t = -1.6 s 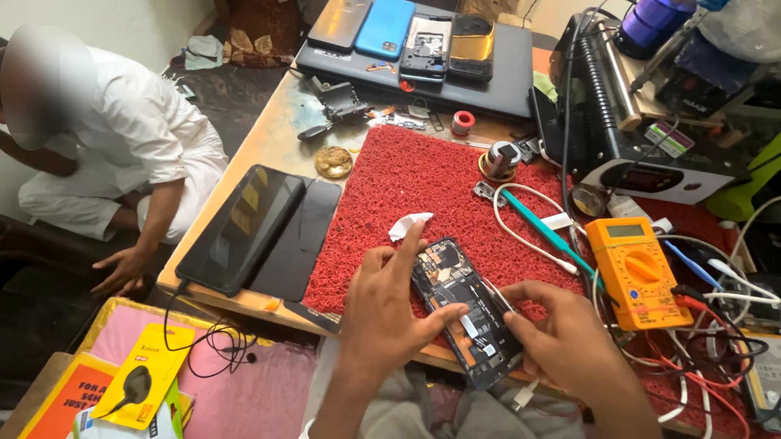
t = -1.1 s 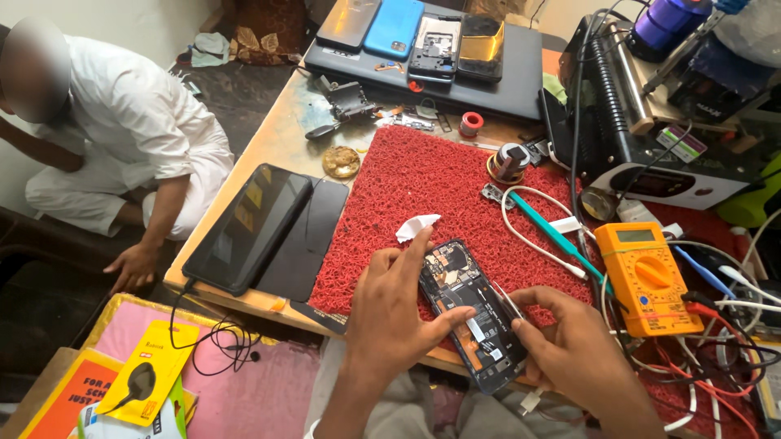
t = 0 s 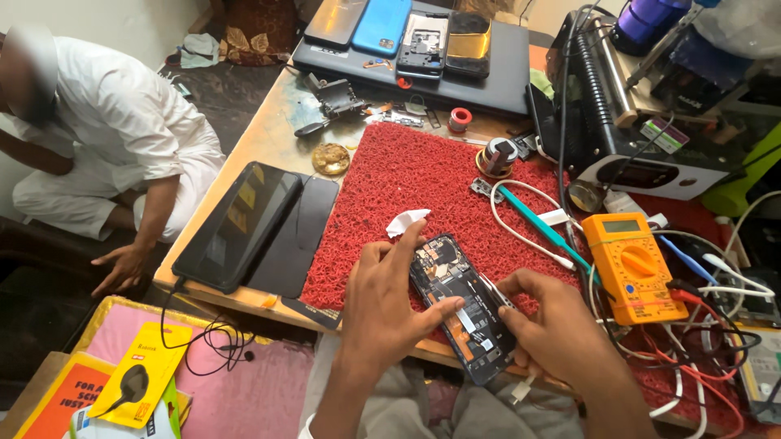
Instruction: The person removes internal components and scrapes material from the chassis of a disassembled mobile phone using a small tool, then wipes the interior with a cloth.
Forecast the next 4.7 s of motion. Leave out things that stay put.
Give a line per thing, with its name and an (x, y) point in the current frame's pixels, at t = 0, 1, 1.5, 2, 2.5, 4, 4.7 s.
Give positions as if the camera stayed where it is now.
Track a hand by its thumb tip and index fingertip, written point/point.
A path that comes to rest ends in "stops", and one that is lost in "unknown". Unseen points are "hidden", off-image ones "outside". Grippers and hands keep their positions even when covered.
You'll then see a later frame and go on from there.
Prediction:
thin metal tweezers: (497, 291) (498, 280) (487, 286) (485, 264) (486, 266) (498, 282) (494, 280)
small white cloth: (405, 222) (405, 222) (405, 222) (421, 222) (436, 223) (419, 213) (420, 216)
left hand: (461, 305)/(417, 220) (459, 309)/(416, 229) (444, 291)/(432, 254) (442, 222)/(440, 217) (438, 216)/(430, 213) (429, 234)/(426, 207) (457, 301)/(437, 224)
right hand: (497, 311)/(496, 301) (507, 301)/(503, 281) (497, 309)/(494, 292) (485, 281)/(486, 269) (489, 285)/(488, 273) (508, 298)/(510, 286) (503, 294)/(505, 291)

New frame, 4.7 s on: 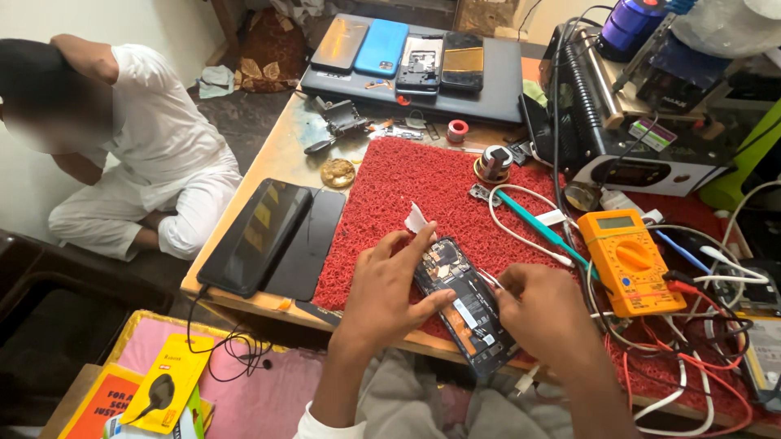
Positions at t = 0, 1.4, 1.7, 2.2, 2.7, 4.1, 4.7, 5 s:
thin metal tweezers: (491, 279) (491, 270) (493, 279) (490, 274) (490, 275) (489, 276) (491, 271) (508, 274)
right hand: (499, 292)/(501, 289) (498, 282)/(501, 275) (493, 289)/(502, 282) (494, 286)/(503, 282) (495, 283)/(505, 284) (490, 286)/(499, 284) (489, 284)/(504, 268) (517, 288)/(518, 271)

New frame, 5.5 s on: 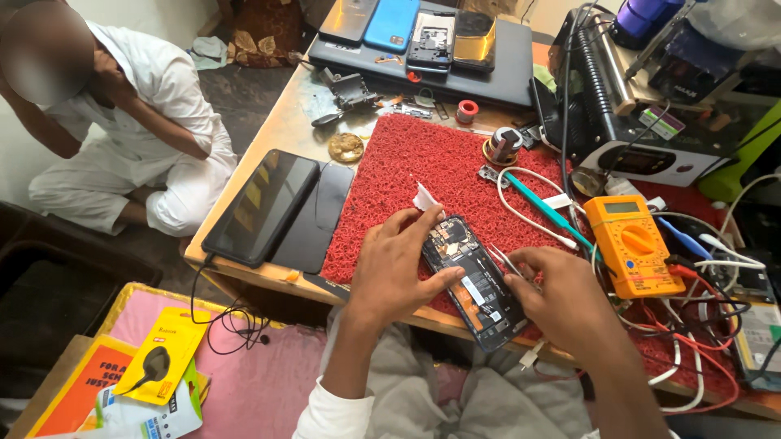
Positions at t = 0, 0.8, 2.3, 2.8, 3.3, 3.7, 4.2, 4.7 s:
thin metal tweezers: (505, 262) (496, 255) (501, 257) (495, 250) (492, 247) (501, 242) stops
right hand: (510, 278)/(513, 260) (497, 267)/(504, 259) (500, 265)/(506, 255) (497, 259)/(502, 253) (494, 260)/(499, 250) (510, 255)/(511, 244) (509, 259)/(503, 241) (510, 258)/(501, 241)

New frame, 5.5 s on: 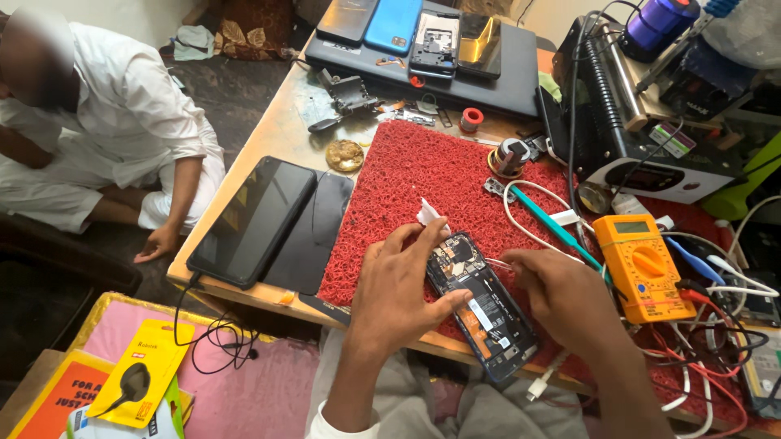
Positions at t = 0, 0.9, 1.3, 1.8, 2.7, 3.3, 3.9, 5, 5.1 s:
thin metal tweezers: (502, 265) (518, 267) (509, 271) (510, 272) (508, 270) (508, 272) (506, 273) (511, 265) (509, 264)
right hand: (519, 270)/(508, 256) (518, 277)/(513, 259) (510, 282)/(505, 265) (509, 282)/(507, 266) (512, 276)/(515, 267) (515, 283)/(510, 269) (513, 282)/(508, 273) (515, 278)/(509, 261) (517, 281)/(510, 261)

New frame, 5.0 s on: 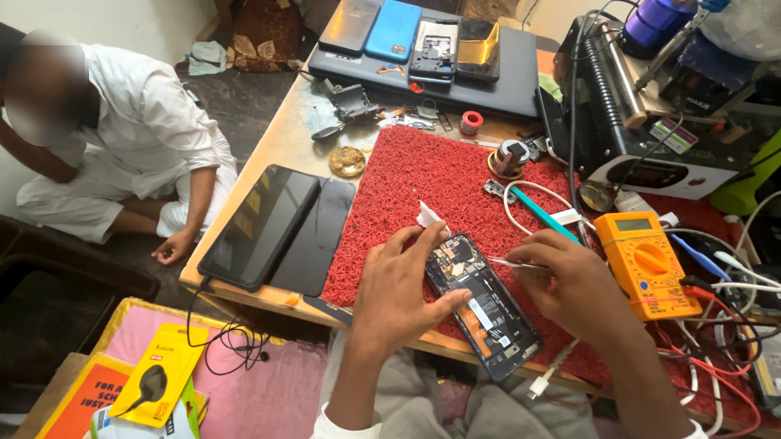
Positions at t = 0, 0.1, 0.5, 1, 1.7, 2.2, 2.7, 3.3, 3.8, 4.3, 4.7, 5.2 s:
thin metal tweezers: (512, 263) (510, 262) (510, 268) (507, 268) (499, 266) (505, 266) (508, 264) (501, 262) (499, 264) (498, 265) (504, 265) (494, 262)
left hand: (467, 298)/(439, 224) (467, 299)/(438, 221) (467, 298)/(438, 222) (467, 298)/(440, 222) (466, 298)/(439, 222) (468, 298)/(440, 222) (468, 300)/(441, 222) (467, 299)/(442, 222) (467, 300)/(441, 222) (468, 301)/(443, 224) (467, 300)/(445, 228) (372, 241)/(353, 198)

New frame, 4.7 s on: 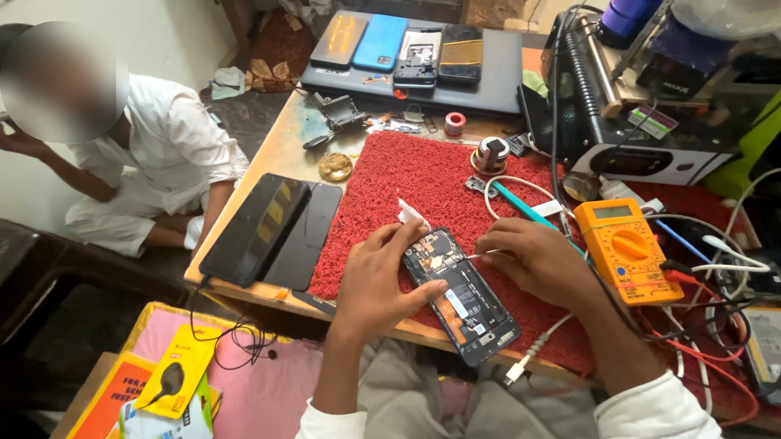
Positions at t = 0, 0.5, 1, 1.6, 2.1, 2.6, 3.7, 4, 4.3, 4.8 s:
disassembled phone with exposed internals: (459, 295) (455, 292) (455, 292) (455, 292) (455, 292) (455, 292) (455, 292) (452, 292) (440, 288) (438, 286)
black smartphone in thick case: (255, 229) (255, 229) (268, 215) (266, 215) (280, 223) (292, 227) (269, 238) stops
left hand: (442, 289)/(418, 222) (351, 238)/(332, 199) (293, 218)/(243, 166) (290, 221)/(225, 159) (309, 237)/(247, 168) (317, 244)/(266, 175) (502, 366)/(435, 280) (488, 369)/(427, 277) (447, 365)/(402, 270) (439, 361)/(395, 269)

